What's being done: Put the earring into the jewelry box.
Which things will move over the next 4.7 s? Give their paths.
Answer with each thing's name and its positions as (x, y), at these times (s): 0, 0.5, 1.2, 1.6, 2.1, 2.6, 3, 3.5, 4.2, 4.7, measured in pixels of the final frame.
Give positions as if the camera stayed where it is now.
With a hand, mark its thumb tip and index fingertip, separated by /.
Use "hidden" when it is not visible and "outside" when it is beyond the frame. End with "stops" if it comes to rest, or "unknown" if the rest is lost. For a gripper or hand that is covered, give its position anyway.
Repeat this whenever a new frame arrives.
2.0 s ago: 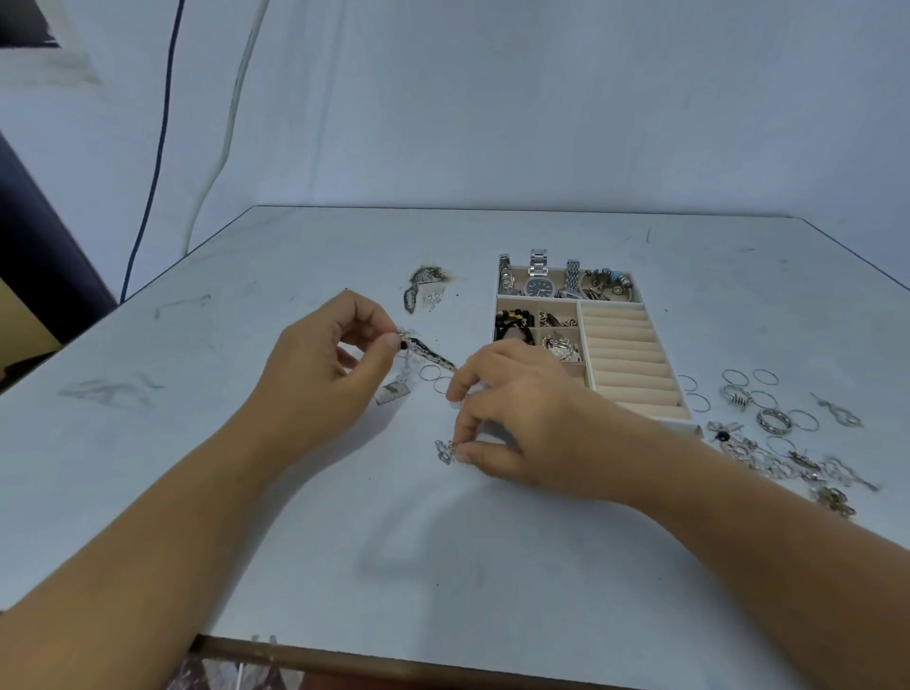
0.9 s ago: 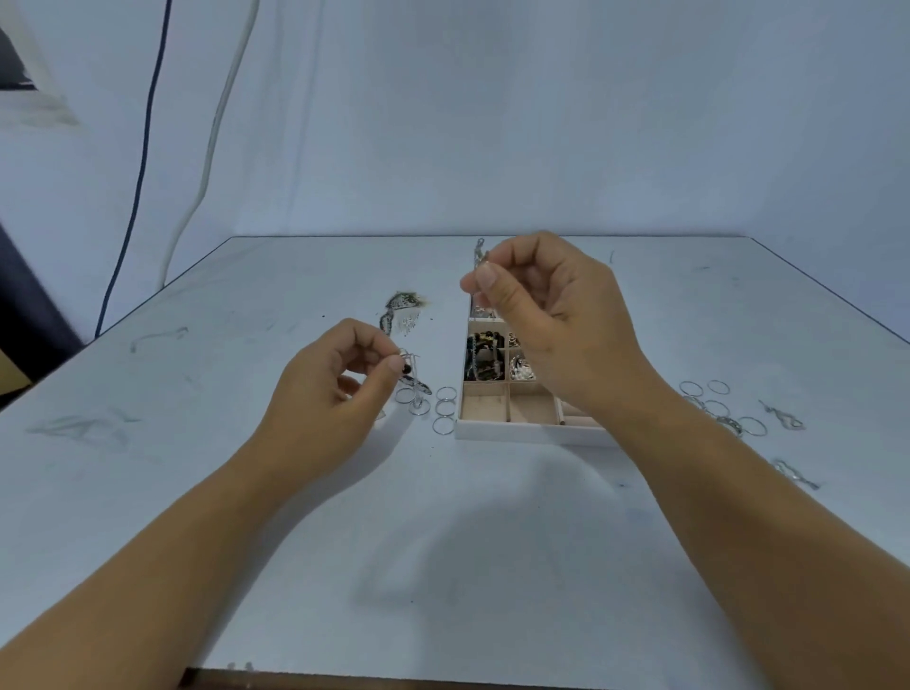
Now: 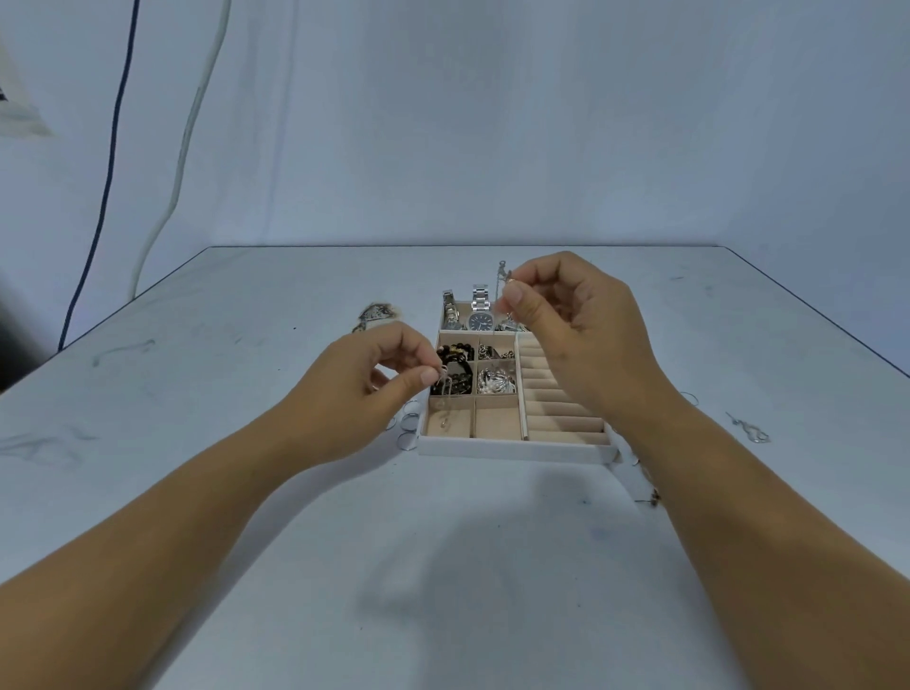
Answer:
silver earring with black stone: (444, 380) (445, 422) stops
long silver dangling earring: (502, 289) (494, 291) (435, 344) (434, 387) (434, 420) (451, 426) hidden hidden hidden hidden
left hand: (432, 371)/(437, 371) (417, 382)/(437, 378) (395, 460)/(403, 399) (395, 461)/(402, 397) (395, 461)/(403, 397) (397, 448)/(409, 389) (557, 423)/(558, 387) (669, 409)/(677, 405) (697, 478)/(695, 461) (694, 476)/(692, 479)
right hand: (505, 287)/(508, 284) (497, 292)/(501, 287) (438, 337)/(441, 335) (437, 373)/(440, 383) (440, 409)/(447, 419) (472, 377)/(471, 357) (703, 418)/(689, 392) (785, 469)/(755, 419) (775, 461)/(761, 416) (782, 467)/(758, 425)

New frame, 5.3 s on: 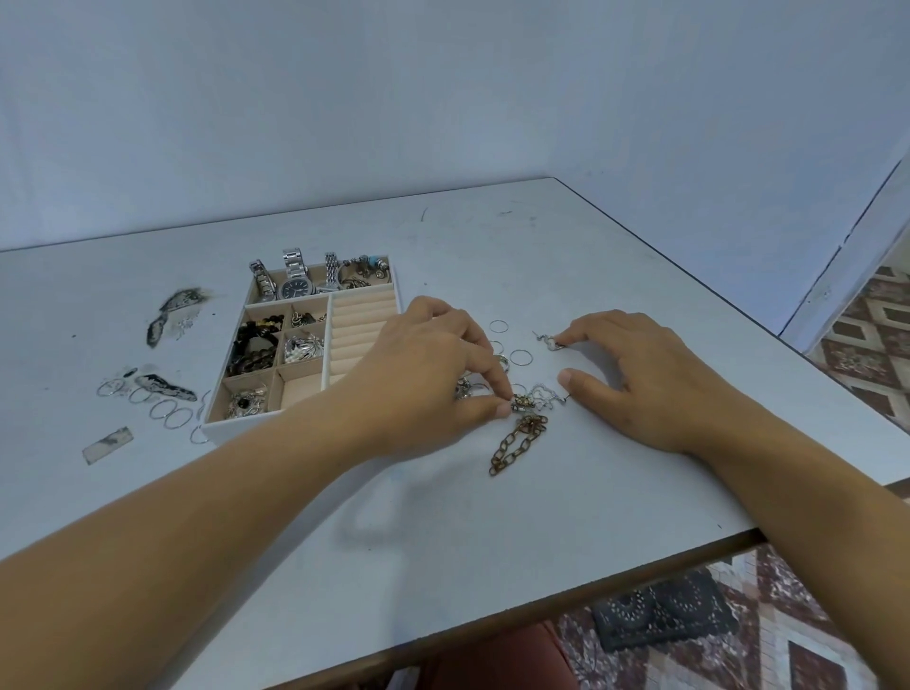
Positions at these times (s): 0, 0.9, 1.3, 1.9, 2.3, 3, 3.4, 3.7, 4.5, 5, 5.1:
silver flower earring: (509, 405) (503, 403) (461, 353) (463, 368) (446, 364) (224, 357) (249, 398) stops
silver openwork drop earring: (545, 396) (545, 396) (545, 396) (543, 394) (502, 381) (270, 297) (302, 320) (280, 348) (251, 388) hidden hidden
left hand: (521, 401)/(517, 390) (515, 394)/(498, 382) (470, 333)/(455, 337) (475, 347)/(462, 346) (445, 351)/(437, 348) (204, 350)/(211, 346) (232, 382)/(243, 384) (210, 372)/(236, 354) (184, 413)/(210, 370) (204, 378)/(217, 335) (262, 383)/(283, 342)
right hand: (563, 371)/(554, 341) (535, 390)/(532, 387) (546, 392)/(527, 379) (533, 398)/(534, 383) (496, 384)/(480, 368) (264, 277)/(260, 280) (301, 308)/(294, 306) (280, 339)/(275, 334) (242, 370)/(241, 368) (491, 354)/(472, 340) (500, 355)/(478, 341)

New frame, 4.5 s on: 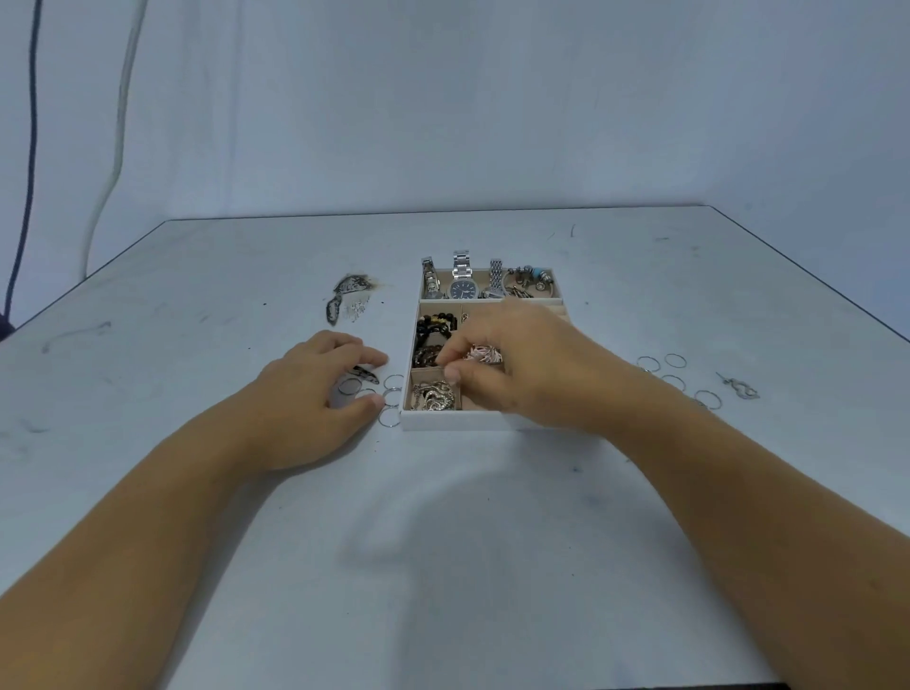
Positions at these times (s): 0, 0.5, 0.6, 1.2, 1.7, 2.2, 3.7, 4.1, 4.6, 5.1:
gold chain-link earring: (729, 494) (729, 494) (729, 494) (729, 494) (704, 471) (635, 362) (480, 298) (425, 349) (435, 395) (435, 395)
small gold dangling earring: (643, 442) (643, 442) (643, 442) (643, 442) (643, 442) (643, 442) (572, 312) (498, 303) (473, 341) (430, 374)
left hand: (382, 395)/(393, 357) (408, 366)/(418, 327) (478, 383)/(489, 344) (771, 504)/(706, 462) (691, 440)/(677, 442) (626, 322)/(635, 339) (476, 263)/(482, 274) (420, 326)/(424, 340) (436, 367)/(440, 352) (402, 470)/(397, 363)
right hand: (444, 364)/(439, 362) (695, 392)/(662, 372) (700, 394)/(666, 373) (698, 395)/(667, 386) (698, 391)/(669, 384) (690, 414)/(671, 408) (561, 278)/(560, 288) (487, 276)/(487, 280) (467, 316)/(467, 320) (422, 347)/(424, 354)

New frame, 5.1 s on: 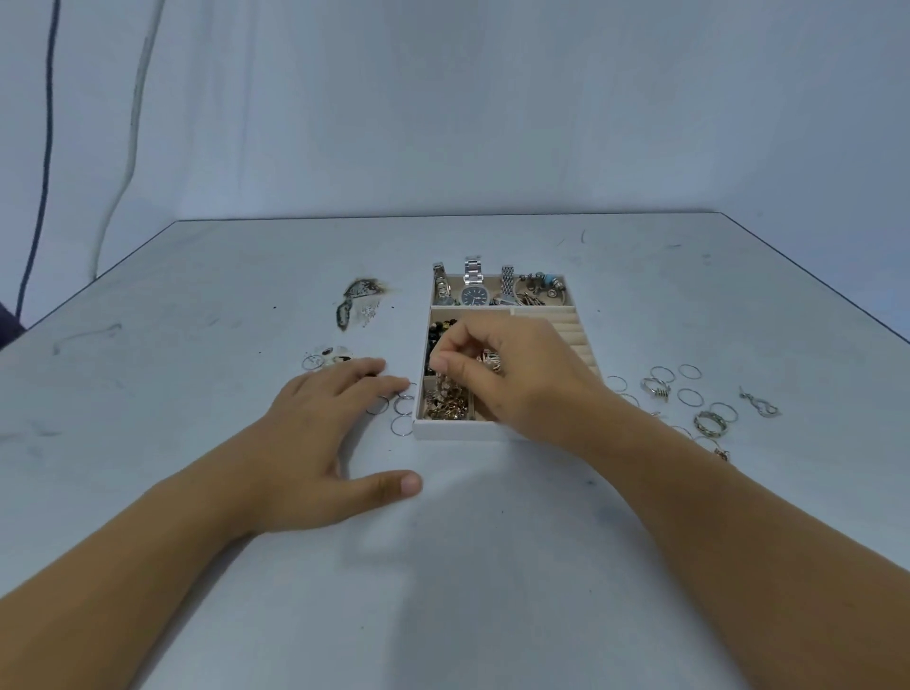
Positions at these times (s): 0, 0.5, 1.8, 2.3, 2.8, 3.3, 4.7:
silver earring with black stone: hidden hidden hidden (649, 430) (682, 401) (668, 379) (582, 330)
silver and gold drop earring: (735, 468) (735, 468) (735, 468) (735, 468) (735, 468) (729, 471) (647, 356)
left hand: (417, 481)/(410, 371) (413, 477)/(409, 369) (670, 409)/(657, 414) (667, 425)/(659, 411) (678, 392)/(677, 394) (662, 370)/(656, 369) (572, 324)/(582, 333)
right hand: (436, 356)/(439, 363) (472, 362)/(467, 356) (733, 413)/(696, 401) (737, 410)/(701, 406) (737, 409)/(706, 403) (725, 462)/(705, 454) (642, 330)/(640, 334)

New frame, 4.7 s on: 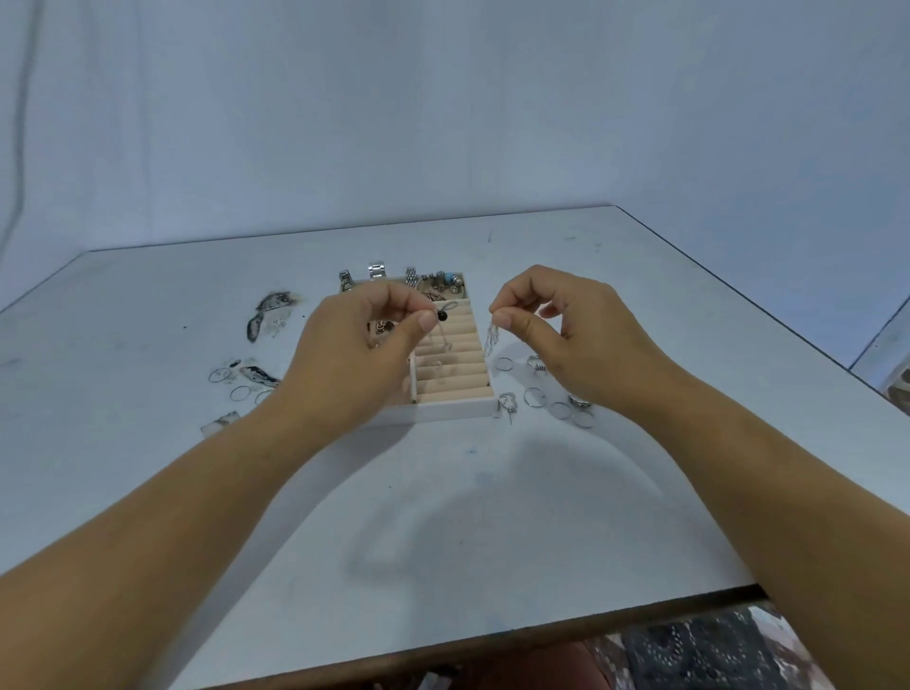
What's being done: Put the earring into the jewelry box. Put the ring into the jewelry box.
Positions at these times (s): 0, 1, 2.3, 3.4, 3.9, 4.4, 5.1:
silver earring with black stone: (442, 316) (386, 356) (384, 401) stops
silver and gold drop earring: (492, 331) (434, 330) (386, 380) hidden hidden hidden hidden
left hand: (435, 312)/(438, 318) (376, 356)/(381, 354) (369, 420)/(355, 335) (479, 414)/(477, 354) (518, 419)/(523, 353) (538, 402)/(518, 377) (534, 404)/(506, 393)
right hand: (494, 311)/(492, 315) (434, 309)/(430, 309) (378, 360)/(385, 357) (627, 353)/(614, 343) (622, 363)/(615, 359) (602, 360)/(608, 358) (594, 373)/(595, 358)

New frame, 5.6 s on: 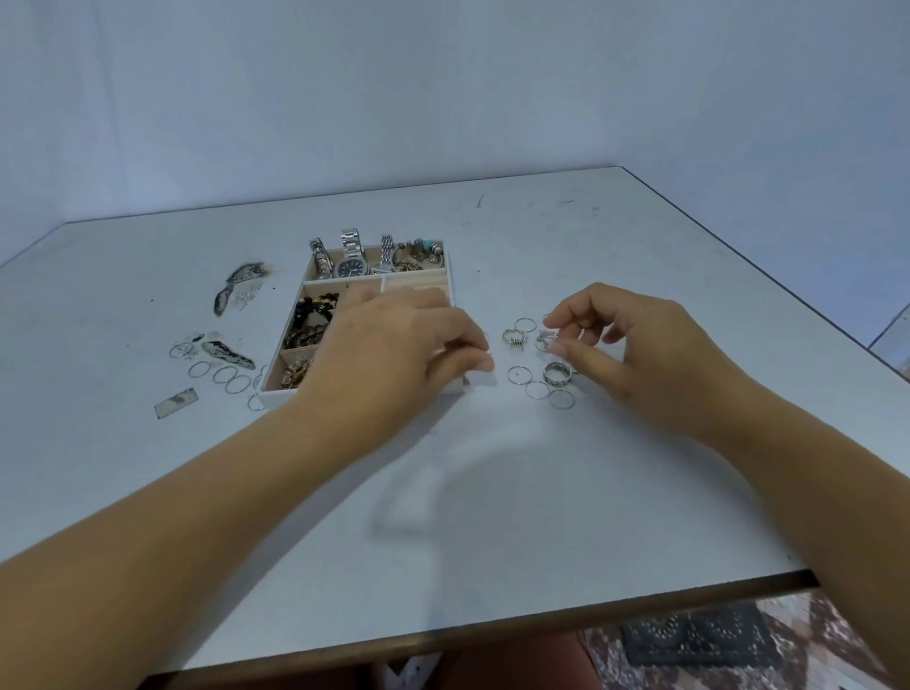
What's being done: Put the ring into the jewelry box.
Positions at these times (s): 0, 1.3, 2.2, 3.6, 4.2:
silver looped earring: (546, 340) (394, 312) (333, 359) hidden hidden
small silver pendant earring: (469, 373) (346, 360) hidden hidden hidden
left hand: (500, 350)/(484, 352) (341, 353)/(350, 346) (309, 431)/(316, 308) (438, 361)/(445, 323) (530, 334)/(526, 328)
right hand: (550, 343)/(544, 330) (406, 309)/(400, 307) (342, 346)/(331, 345) (554, 343)/(549, 337) (537, 385)/(533, 364)

